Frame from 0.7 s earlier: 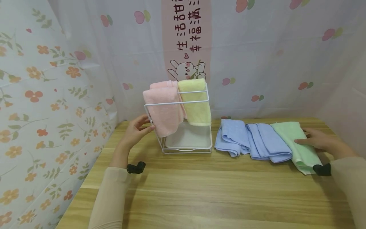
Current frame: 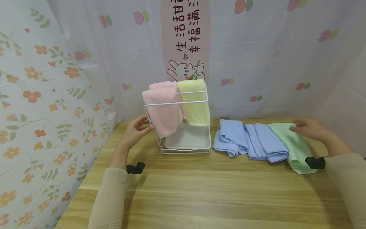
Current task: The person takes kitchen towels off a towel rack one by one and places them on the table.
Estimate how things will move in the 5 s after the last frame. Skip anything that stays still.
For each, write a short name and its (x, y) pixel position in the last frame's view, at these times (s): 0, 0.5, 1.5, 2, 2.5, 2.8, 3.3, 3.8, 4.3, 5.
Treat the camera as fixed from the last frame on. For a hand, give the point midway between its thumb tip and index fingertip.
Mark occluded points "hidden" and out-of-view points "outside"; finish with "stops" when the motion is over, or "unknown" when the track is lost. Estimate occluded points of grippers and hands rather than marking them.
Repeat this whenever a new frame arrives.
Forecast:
pink towel: (163, 111) (163, 111) (163, 111) (163, 111) (163, 112) (162, 112) (163, 111) (165, 105) (164, 97) (172, 91)
right hand: (295, 125) (263, 111) (193, 89) (175, 94) (169, 94) (167, 94) (166, 95) (168, 88) (171, 80) (181, 71)

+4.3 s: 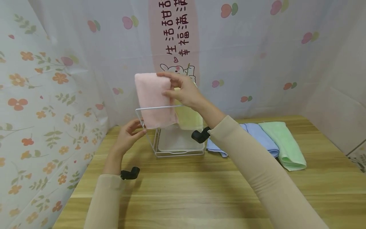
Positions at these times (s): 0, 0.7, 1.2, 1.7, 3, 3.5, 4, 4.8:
pink towel: (156, 101) (163, 94) (176, 85) (192, 76) (228, 84) (240, 94) (236, 124) (229, 161)
right hand: (161, 84) (171, 74) (185, 65) (209, 61) (253, 68) (263, 79) (247, 105) (231, 142)

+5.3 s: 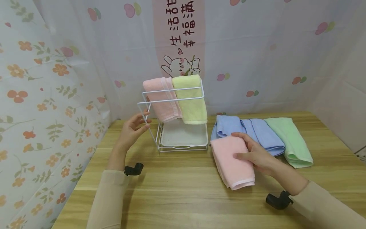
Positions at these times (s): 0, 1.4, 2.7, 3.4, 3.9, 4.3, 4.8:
pink towel: (233, 162) (235, 170) stops
right hand: (235, 145) (239, 156) (224, 97) (207, 75) (198, 73) (190, 77) (192, 75)

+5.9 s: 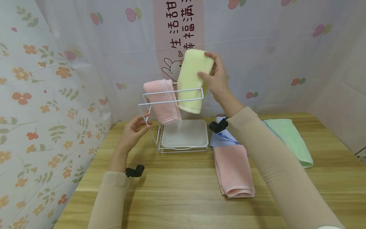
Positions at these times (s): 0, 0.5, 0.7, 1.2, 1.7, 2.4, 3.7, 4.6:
yellow towel: (194, 80) (200, 70) (202, 68) (216, 61) (229, 63) (253, 79) (272, 153) (270, 174)
right hand: (203, 63) (215, 56) (218, 55) (234, 52) (248, 52) (272, 67) (282, 132) (271, 152)

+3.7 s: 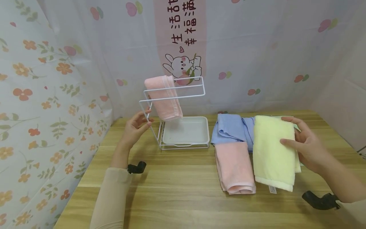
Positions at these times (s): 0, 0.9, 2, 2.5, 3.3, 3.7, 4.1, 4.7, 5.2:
yellow towel: (275, 152) (272, 172) (272, 174) (272, 178) stops
right hand: (285, 130) (273, 150) (269, 152) (272, 144) (236, 98) (203, 76) (177, 76) (167, 76) (167, 82)

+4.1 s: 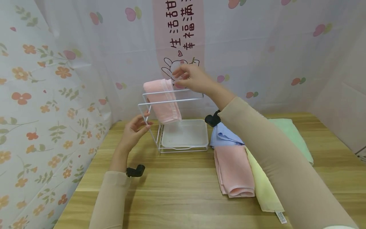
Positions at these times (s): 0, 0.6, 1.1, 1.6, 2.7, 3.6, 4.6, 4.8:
pink towel: (163, 101) (163, 101) (163, 102) (167, 100) (168, 89) (186, 81) (204, 64) (206, 62)
right hand: (176, 79) (166, 80) (166, 85) (172, 85) (173, 71) (194, 66) (224, 57) (229, 55)

